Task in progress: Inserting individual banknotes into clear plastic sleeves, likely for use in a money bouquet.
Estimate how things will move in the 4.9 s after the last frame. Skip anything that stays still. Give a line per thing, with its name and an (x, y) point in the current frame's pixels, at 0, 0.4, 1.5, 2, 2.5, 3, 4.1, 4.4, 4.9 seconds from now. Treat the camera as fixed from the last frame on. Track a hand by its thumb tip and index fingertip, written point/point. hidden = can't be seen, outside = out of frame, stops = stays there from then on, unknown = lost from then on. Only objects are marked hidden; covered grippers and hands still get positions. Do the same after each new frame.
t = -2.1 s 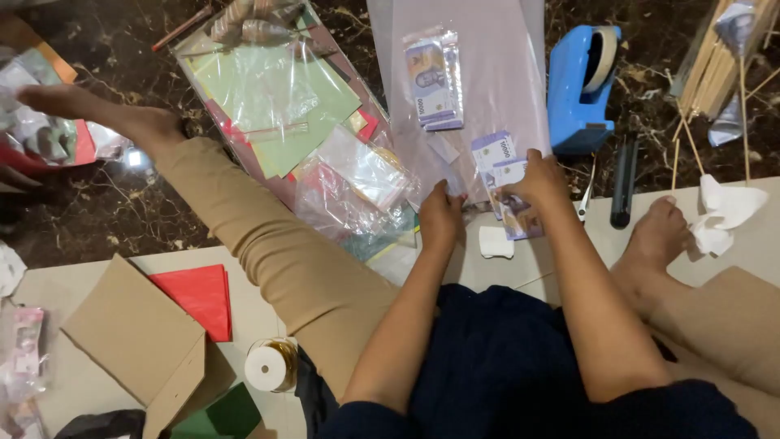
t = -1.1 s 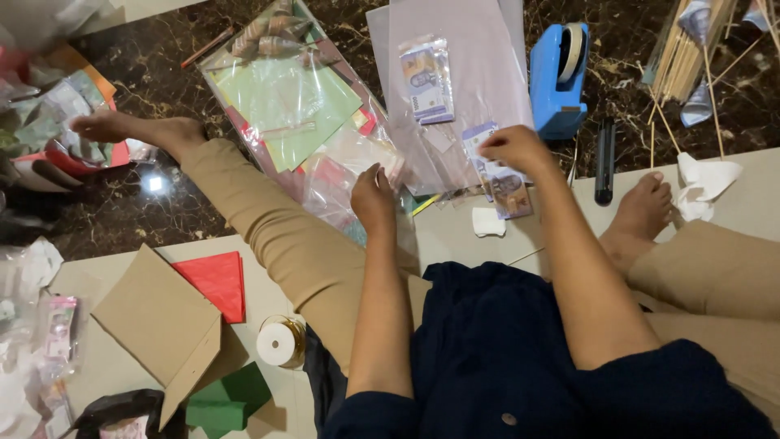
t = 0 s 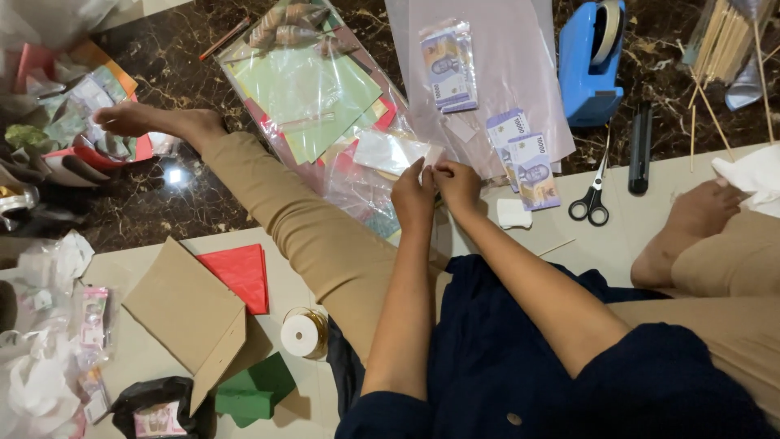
pack of clear plastic sleeves: (396, 156) (402, 157) (413, 157) (415, 155) (423, 157) (429, 159) (425, 145) (414, 146) (414, 146)
left hand: (427, 170)/(423, 161) (440, 187)/(425, 160) (433, 182)/(386, 189) (427, 182)/(385, 185) (422, 179)/(382, 186) (420, 177)/(383, 184) (431, 167)/(409, 172) (408, 173)/(400, 180) (413, 173)/(402, 177)
right hand: (431, 170)/(433, 167) (438, 174)/(440, 170) (442, 178)/(451, 163) (442, 179)/(447, 164) (458, 186)/(458, 169) (469, 179)/(469, 167) (449, 174)/(450, 161) (515, 157)/(535, 144) (533, 170)/(545, 160)

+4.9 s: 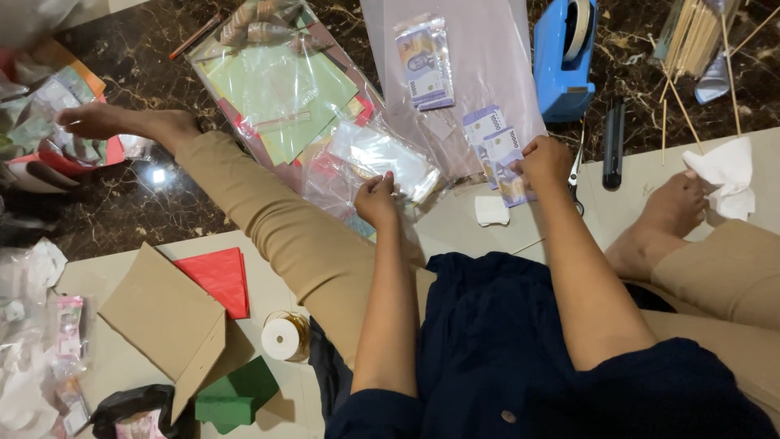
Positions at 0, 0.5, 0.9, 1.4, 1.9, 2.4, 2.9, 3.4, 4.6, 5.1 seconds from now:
purple 10000 banknote: (509, 167) (502, 152) (492, 203) (478, 194) (465, 202) (480, 196) (452, 175) (457, 167) stops
clear plastic sleeve: hidden (425, 190) (449, 185) (453, 181) (450, 180) (461, 174) (454, 170) (459, 167) (455, 158) (459, 161)
left hand: (392, 175)/(382, 178) (395, 178)/(390, 174) (415, 164)/(408, 165) (415, 164)/(408, 165) (420, 163)/(406, 160) (453, 166)/(431, 147) (424, 161)/(393, 146) (449, 159)/(414, 145) (455, 157)/(436, 154) (458, 160)/(440, 154)
right hand: (513, 169)/(524, 159) (519, 130)/(512, 124) (507, 189)/(508, 179) (492, 183)/(489, 175) (483, 190)/(479, 180) (489, 184)/(485, 167) (486, 192)/(489, 182) (488, 179)/(492, 170) (482, 179)/(488, 172) (486, 173)/(492, 169)

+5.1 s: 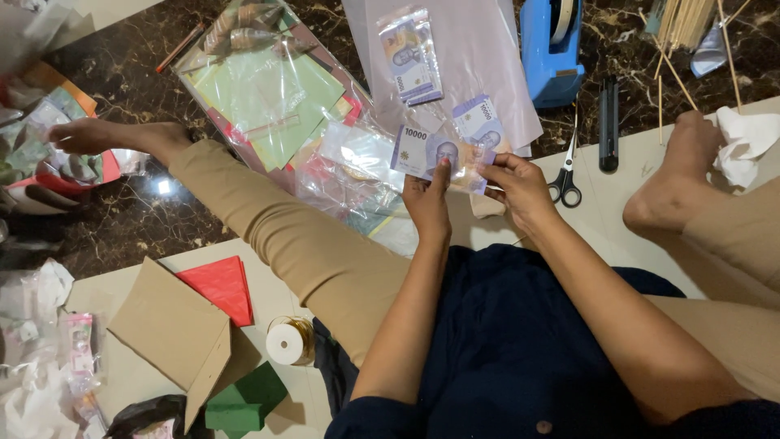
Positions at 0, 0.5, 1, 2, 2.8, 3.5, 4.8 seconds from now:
purple 10000 banknote: (441, 159) (458, 164) (463, 165) (457, 165) (458, 164) (456, 162) (487, 43)
clear plastic sleeve: (447, 156) (458, 160) (463, 161) (457, 164) (458, 163) (456, 160) (487, 43)
left hand: (446, 156)/(429, 151) (444, 156)/(434, 153) (453, 160)/(445, 163) (443, 155)/(440, 164) (450, 160)/(449, 165) (458, 154)/(450, 156) (398, 185)/(384, 189)
right hand: (476, 167)/(482, 162) (468, 168)/(480, 169) (474, 169)/(485, 164) (471, 169)/(479, 162) (477, 167)/(484, 165) (475, 168)/(485, 166) (505, 172)/(515, 158)

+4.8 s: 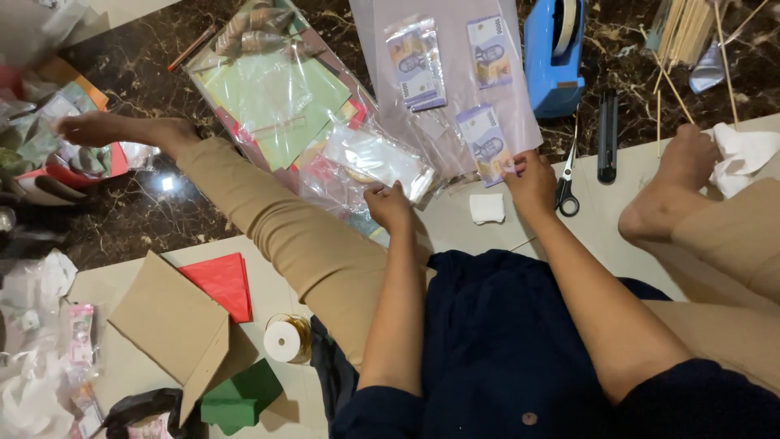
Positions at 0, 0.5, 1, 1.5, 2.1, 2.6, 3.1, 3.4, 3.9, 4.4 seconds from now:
purple 10000 banknote: (486, 145) (507, 114) (462, 168) (451, 163) (452, 164) (453, 160) (447, 157) (438, 168) (438, 161) (435, 155)
clear plastic sleeve: hidden (430, 169) (434, 168) (435, 165) (445, 160) (449, 158) (448, 156) (440, 165) (441, 161) (438, 155)
left hand: (399, 185)/(385, 189) (409, 167)/(399, 161) (401, 165)/(394, 161) (393, 162)/(390, 160) (417, 161)/(408, 155) (420, 159)/(411, 154) (439, 164)/(430, 162) (418, 157)/(410, 156) (433, 158)/(423, 156) (447, 161)/(439, 158)
right hand: (504, 176)/(515, 163) (530, 138)/(530, 130) (493, 184)/(491, 168) (478, 186)/(478, 173) (483, 176)/(482, 162) (485, 171)/(484, 160) (479, 166)/(479, 154) (468, 174)/(470, 162) (464, 178)/(469, 170) (464, 170)/(469, 162)

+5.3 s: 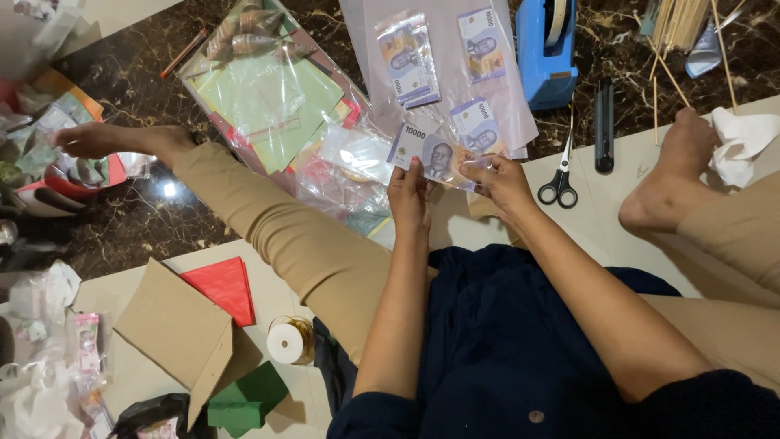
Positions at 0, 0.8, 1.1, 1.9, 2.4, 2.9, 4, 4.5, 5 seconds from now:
purple 10000 banknote: (435, 156) (439, 155) (439, 154) (433, 155) (440, 135) (452, 27) stops
clear plastic sleeve: (440, 155) (445, 153) (445, 154) (437, 154) (440, 135) (452, 27) stops
left hand: (417, 156)/(416, 159) (425, 154)/(422, 153) (426, 154)/(424, 155) (423, 156)/(421, 160) (415, 155)/(412, 154) (445, 185)/(441, 191) (450, 185)/(444, 182) stops
right hand: (457, 169)/(467, 164) (461, 160)/(468, 166) (462, 160)/(469, 164) (460, 164)/(463, 163) (479, 151)/(488, 140) (477, 167)/(508, 142) (482, 172)/(504, 148) stops

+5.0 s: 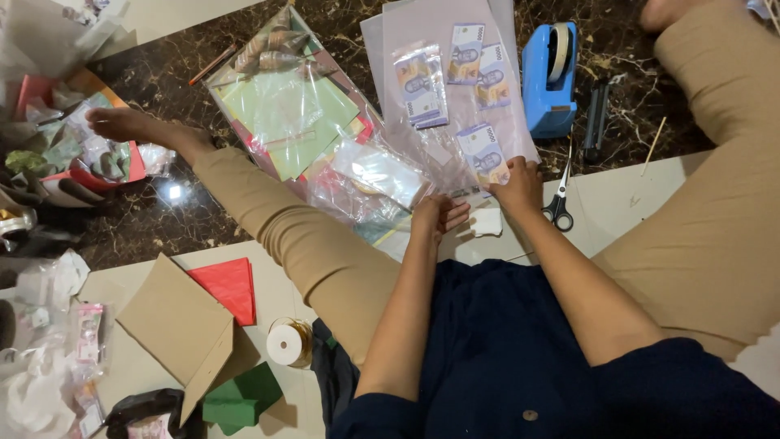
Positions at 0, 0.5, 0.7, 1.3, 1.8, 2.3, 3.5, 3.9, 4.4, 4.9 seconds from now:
purple 10000 banknote: (484, 156) (484, 156) (486, 159) (506, 202) (481, 200) (475, 204) (472, 205) (472, 203) (475, 206) (479, 203)
clear plastic sleeve: (453, 185) (453, 185) (452, 184) (451, 172) (450, 184) (453, 185) (452, 185) (453, 185) (459, 190) (468, 194)
left hand: (451, 201)/(452, 199) (450, 198)/(446, 198) (448, 202)/(444, 202) (446, 185)/(437, 172) (429, 186)/(426, 182) (438, 186)/(429, 180) (429, 183)/(429, 184) (430, 182)/(432, 181) (443, 183)/(443, 182) (455, 188)/(451, 194)
right hand: (487, 189)/(510, 168) (489, 187)/(512, 167) (500, 180)/(510, 172) (528, 219)/(529, 203) (506, 209)/(503, 195) (499, 214)/(497, 200) (494, 217)/(493, 202) (496, 216)/(495, 201) (497, 216)/(494, 201) (506, 209)/(501, 195)

